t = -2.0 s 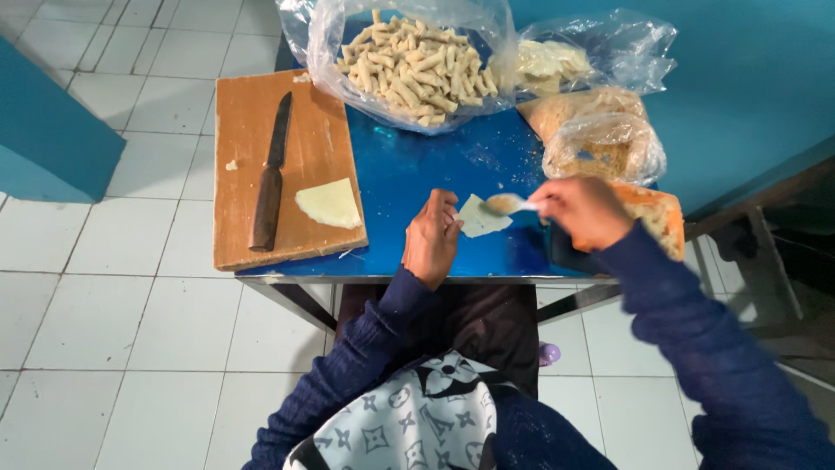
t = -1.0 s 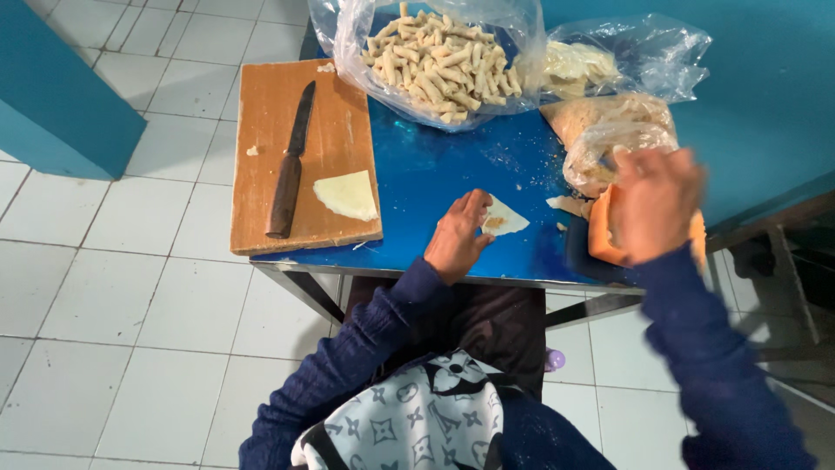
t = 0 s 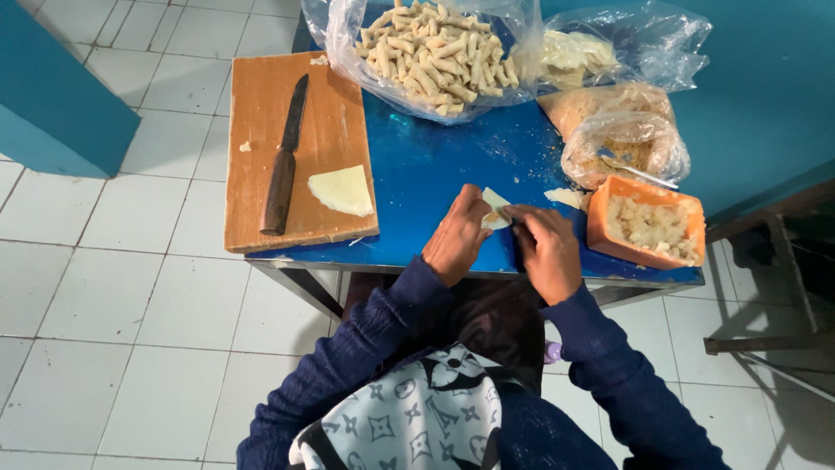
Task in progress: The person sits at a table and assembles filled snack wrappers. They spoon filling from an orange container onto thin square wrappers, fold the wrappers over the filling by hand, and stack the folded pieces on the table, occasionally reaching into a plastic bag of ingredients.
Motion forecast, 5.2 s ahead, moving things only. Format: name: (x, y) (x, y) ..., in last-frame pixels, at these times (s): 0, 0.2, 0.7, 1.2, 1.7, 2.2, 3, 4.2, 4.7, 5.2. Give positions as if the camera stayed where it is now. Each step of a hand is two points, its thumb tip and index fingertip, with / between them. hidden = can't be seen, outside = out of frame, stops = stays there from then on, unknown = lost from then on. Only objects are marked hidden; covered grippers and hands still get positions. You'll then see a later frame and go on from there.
thin pale pastry wrapper: (496, 210) (494, 211) (494, 206) (492, 206) (490, 205) (486, 208) (483, 185) hidden hidden hidden
stack of pale pastry wrappers: (343, 191) (343, 191) (343, 191) (343, 191) (343, 191) (343, 191) (354, 192) (460, 193) (470, 207) (447, 206)
left hand: (490, 236)/(490, 210) (490, 239)/(492, 213) (484, 210)/(493, 202) (485, 210)/(480, 210) (481, 213)/(481, 203) (483, 219)/(485, 200) (346, 192)/(345, 170) (445, 185)/(456, 173) (463, 205)/(461, 204) (438, 201)/(433, 206)
right hand: (516, 228)/(507, 210) (511, 227)/(504, 205) (502, 206)/(505, 198) (499, 219)/(500, 211) (497, 211)/(498, 203) (499, 208)/(499, 200) (521, 192)/(482, 163) (462, 216)/(467, 196) (496, 204)/(492, 202) (485, 173)/(485, 167)

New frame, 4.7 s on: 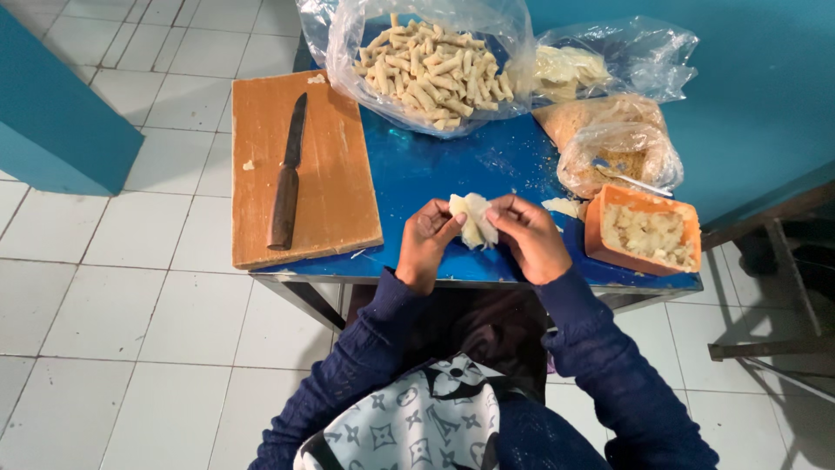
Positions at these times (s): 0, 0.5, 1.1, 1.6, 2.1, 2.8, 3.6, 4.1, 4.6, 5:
stack of pale pastry wrappers: (470, 218) (446, 217) (454, 219) (458, 226) (441, 218) (444, 217) (449, 218) (447, 219) (462, 225) (466, 232)
thin pale pastry wrapper: hidden hidden hidden hidden (509, 166) (482, 192) (478, 196) hidden hidden hidden
thin pale pastry wrapper: hidden hidden hidden hidden hidden hidden (494, 171) (481, 197) stops
left hand: (463, 216)/(461, 215) (438, 212)/(433, 217) (453, 220)/(452, 221) (459, 224)/(457, 222) (430, 212)/(426, 214) (437, 213)/(431, 215) (432, 215)/(435, 212) (437, 221)/(437, 223) (449, 223)/(458, 226) (476, 242)/(457, 230)
right hand: (495, 214)/(491, 212) (483, 184)/(484, 178) (469, 218)/(468, 220) (482, 223)/(474, 223) (523, 161)/(523, 161) (482, 209)/(478, 195) (504, 180)/(504, 174) (484, 214)/(486, 206) (476, 227)/(474, 223) (481, 229)/(476, 233)

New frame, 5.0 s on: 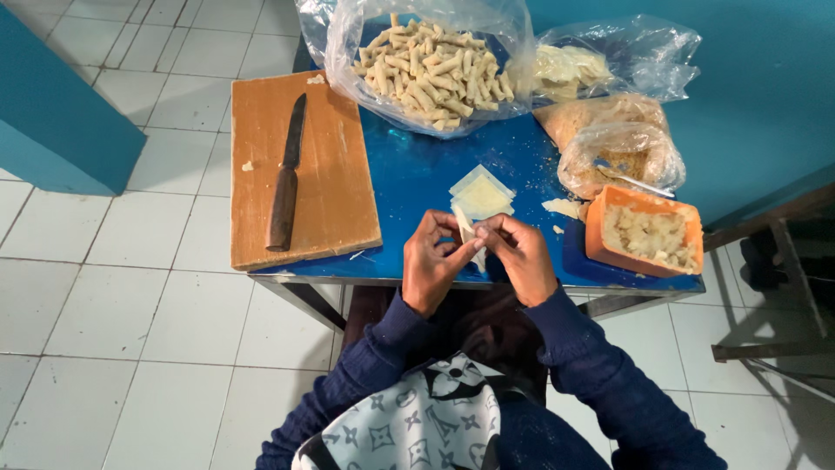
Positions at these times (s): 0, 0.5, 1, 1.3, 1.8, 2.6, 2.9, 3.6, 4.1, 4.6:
thin pale pastry wrapper: hidden (521, 174) (487, 208) (490, 213) hidden hidden hidden hidden hidden hidden
thin pale pastry wrapper: hidden hidden (447, 233) (454, 225) (486, 225) (495, 228) stops
left hand: (477, 243)/(458, 230) (447, 241)/(428, 219) (441, 225)/(426, 221) (444, 225)/(434, 220) (475, 229)/(464, 198) (484, 248)/(482, 222) (484, 246)/(482, 222) (485, 250)/(478, 221) (481, 248)/(476, 214) (488, 243)/(479, 217)
right hand: (482, 230)/(477, 234) (531, 177)/(526, 176) (489, 226)/(486, 219) (504, 222)/(492, 216) (501, 215)/(508, 194) (614, 263)/(619, 227) (651, 275)/(659, 265) (539, 236)/(514, 215) (531, 214)/(502, 195) (532, 213)/(483, 195)

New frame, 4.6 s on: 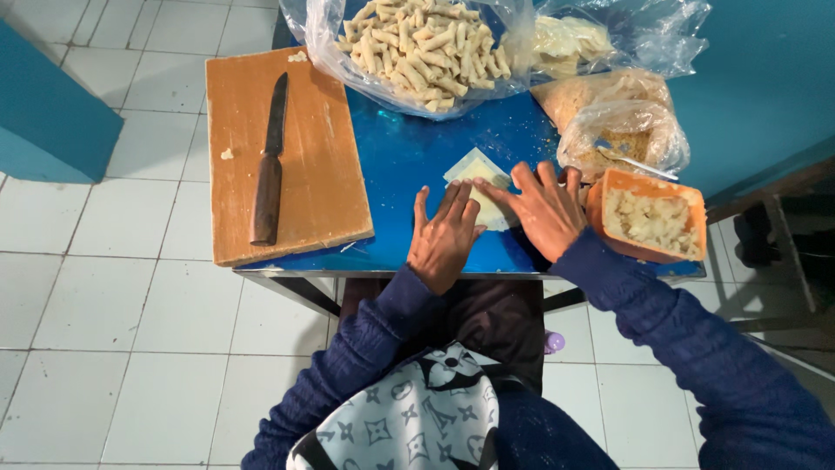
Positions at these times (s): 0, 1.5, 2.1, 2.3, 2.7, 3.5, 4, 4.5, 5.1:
white plastic spoon: (634, 162) (634, 162) (634, 162) (634, 162) (619, 159) (623, 151) (632, 152) (499, 206) (500, 213)
left hand: (483, 228)/(474, 201) (488, 225)/(471, 205) (481, 225)/(465, 204) (481, 225)/(465, 204) (479, 221)/(464, 203) (470, 219)/(464, 197) (458, 217)/(436, 198) (458, 217)/(444, 202) (456, 213)/(452, 208)
right hand: (528, 196)/(478, 178) (534, 159)/(502, 135) (655, 304)/(645, 243) (653, 307)/(637, 258) (631, 163)/(632, 153) (634, 155)/(630, 149) (650, 162)/(641, 154) (517, 204)/(517, 202) (522, 219)/(521, 213)

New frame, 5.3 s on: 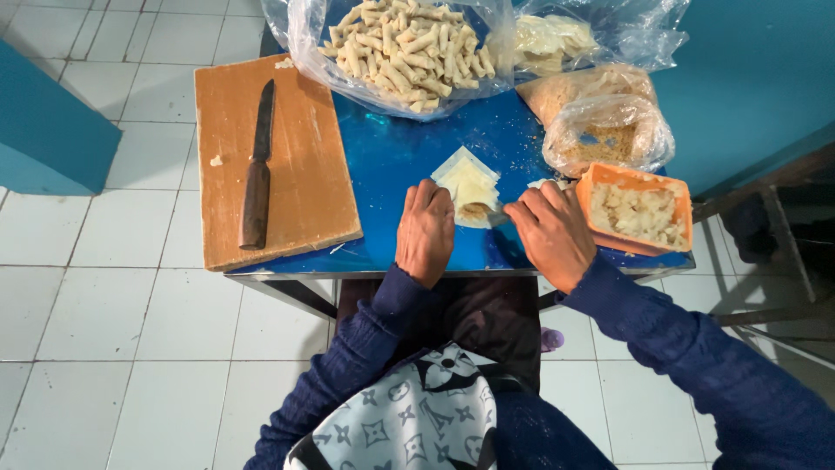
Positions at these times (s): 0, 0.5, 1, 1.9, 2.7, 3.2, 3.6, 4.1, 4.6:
white plastic spoon: (488, 213) (591, 171) (621, 152) stops
thin pale pastry wrapper: (475, 213) (475, 212) (478, 213) (474, 216) (473, 211) (473, 205) (470, 203) (471, 191) (470, 179)
left hand: (449, 212)/(447, 208) (450, 221)/(439, 212) (456, 214)/(452, 212) (476, 235)/(472, 211) (468, 218)/(468, 204) (470, 205)/(469, 197) (469, 211)/(470, 195) (469, 229)/(468, 206) (486, 247)/(480, 209)
right hand: (513, 220)/(510, 210) (613, 185)/(611, 182) (503, 223)/(513, 209) (496, 221)/(485, 208) (480, 209)/(481, 201) (482, 205)/(484, 196) (484, 206)/(482, 194) (497, 198)/(472, 178) (483, 184)/(470, 145)

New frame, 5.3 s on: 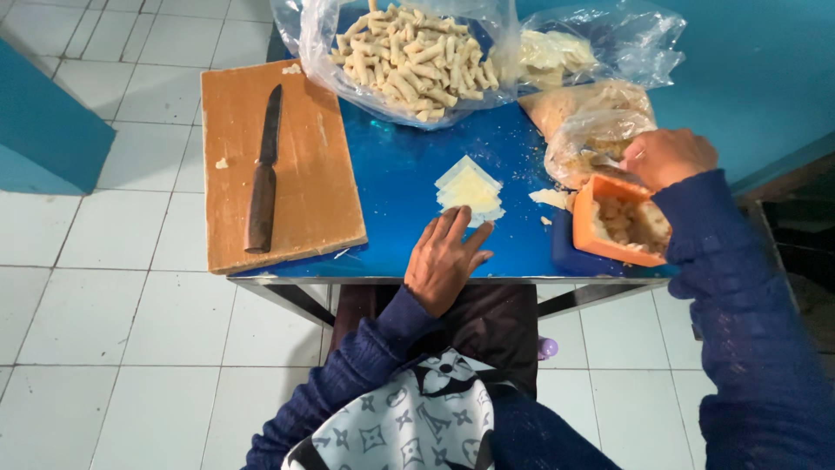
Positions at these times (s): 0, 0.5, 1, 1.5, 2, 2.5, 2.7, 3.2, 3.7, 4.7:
white plastic spoon: (613, 162) (611, 162) (621, 153) (612, 165) (606, 164) (609, 159) (586, 158) (487, 201) (530, 185) (624, 160)
left hand: (490, 258)/(490, 222) (478, 241)/(474, 215) (457, 218)/(443, 203) (456, 212)/(451, 204) (454, 216)/(452, 196) (455, 217)/(451, 194) (454, 216)/(449, 193) (454, 215)/(448, 190) (455, 211)/(455, 187) (467, 222)/(470, 203)
right hand: (622, 161)/(629, 157) (633, 165)/(625, 163) (640, 158)/(634, 154) (629, 167)/(625, 163) (625, 166)/(623, 163) (632, 163)/(628, 161) (612, 169)/(601, 165) (518, 201)/(512, 201) (561, 205)/(552, 198) (504, 211)/(501, 201)

